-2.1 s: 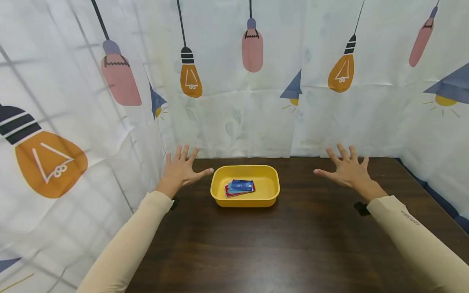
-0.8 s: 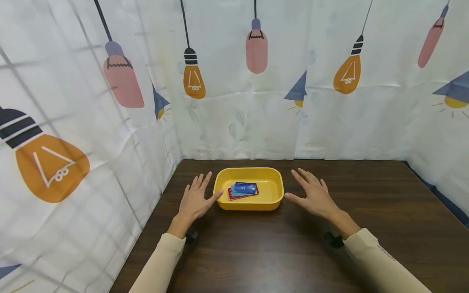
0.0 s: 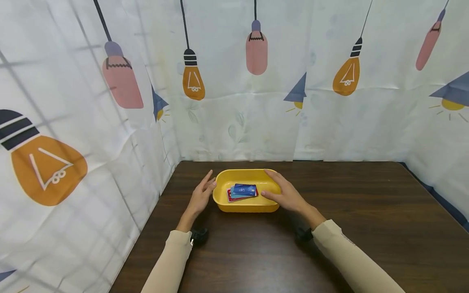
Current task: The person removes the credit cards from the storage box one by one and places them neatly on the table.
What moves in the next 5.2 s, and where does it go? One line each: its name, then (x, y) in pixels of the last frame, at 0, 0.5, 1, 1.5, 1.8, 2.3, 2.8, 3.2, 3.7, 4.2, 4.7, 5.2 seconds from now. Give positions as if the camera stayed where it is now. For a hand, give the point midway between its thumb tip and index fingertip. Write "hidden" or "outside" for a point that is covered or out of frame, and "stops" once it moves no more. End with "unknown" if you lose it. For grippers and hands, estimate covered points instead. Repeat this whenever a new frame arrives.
dark blue credit card: (245, 190) (245, 190) (245, 190) (245, 190) (245, 190) (245, 190) (245, 189) (245, 190) (245, 189) (244, 184) (245, 179) (249, 169)
right hand: (256, 182) (248, 178) (239, 179) (240, 184) (239, 187) (241, 190) (242, 191) (242, 193) (242, 191) (241, 185) (242, 178) (248, 169)

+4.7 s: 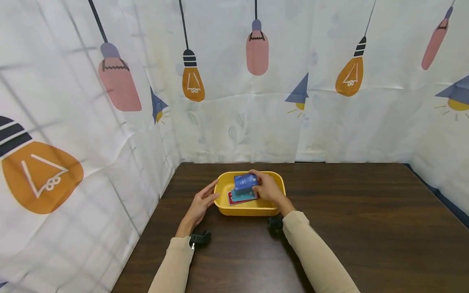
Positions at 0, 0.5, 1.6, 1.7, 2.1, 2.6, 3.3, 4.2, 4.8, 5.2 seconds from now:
dark blue credit card: (246, 181) (250, 172) (288, 173) (291, 172) (297, 174) (301, 180) (304, 185) (302, 185) (302, 182) (302, 180)
right hand: (243, 180) (249, 172) (289, 172) (291, 172) (296, 174) (301, 180) (304, 186) (301, 186) (302, 182) (302, 181)

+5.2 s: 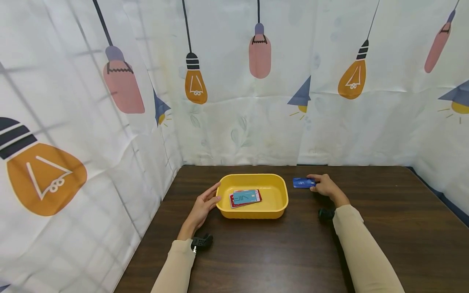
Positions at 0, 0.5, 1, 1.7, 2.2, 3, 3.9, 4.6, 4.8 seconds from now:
right hand: (304, 184) (304, 182) (303, 180) (303, 178) (302, 178) (303, 177) (297, 173) (255, 172) (248, 174)

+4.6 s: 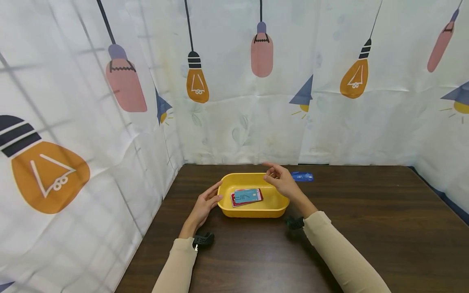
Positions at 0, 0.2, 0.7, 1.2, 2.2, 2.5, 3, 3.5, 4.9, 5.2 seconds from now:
light blue credit card: (246, 196) (246, 196) (246, 196) (246, 196) (246, 196) (246, 196) (247, 196) (246, 192) (247, 181) (247, 178)
right hand: (256, 171) (250, 173) (244, 178) (242, 188) (245, 196) (245, 198) (245, 198) (244, 193) (246, 181) (247, 176)

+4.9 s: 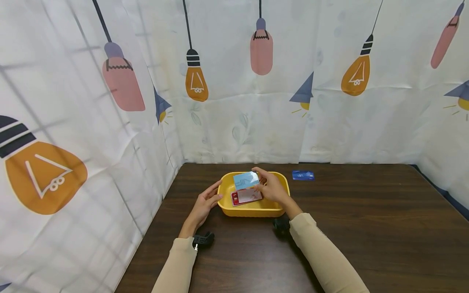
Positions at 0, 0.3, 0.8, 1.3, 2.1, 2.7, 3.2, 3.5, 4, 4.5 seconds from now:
light blue credit card: (247, 181) (247, 177) (259, 173) (278, 175) (299, 180) (316, 184) (324, 187) (328, 188) (330, 186) (328, 181)
right hand: (245, 180) (247, 175) (259, 172) (279, 175) (301, 180) (318, 184) (327, 186) (330, 188) (332, 186) (331, 182)

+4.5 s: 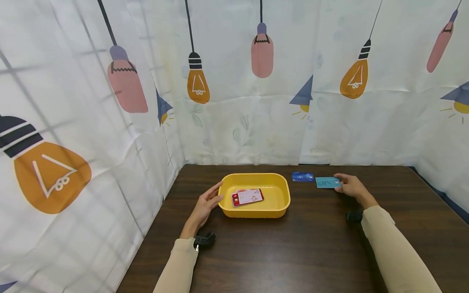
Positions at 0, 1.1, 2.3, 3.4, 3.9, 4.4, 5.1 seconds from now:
right hand: (331, 183) (329, 180) (327, 178) (328, 177) (327, 176) (292, 172) (255, 178)

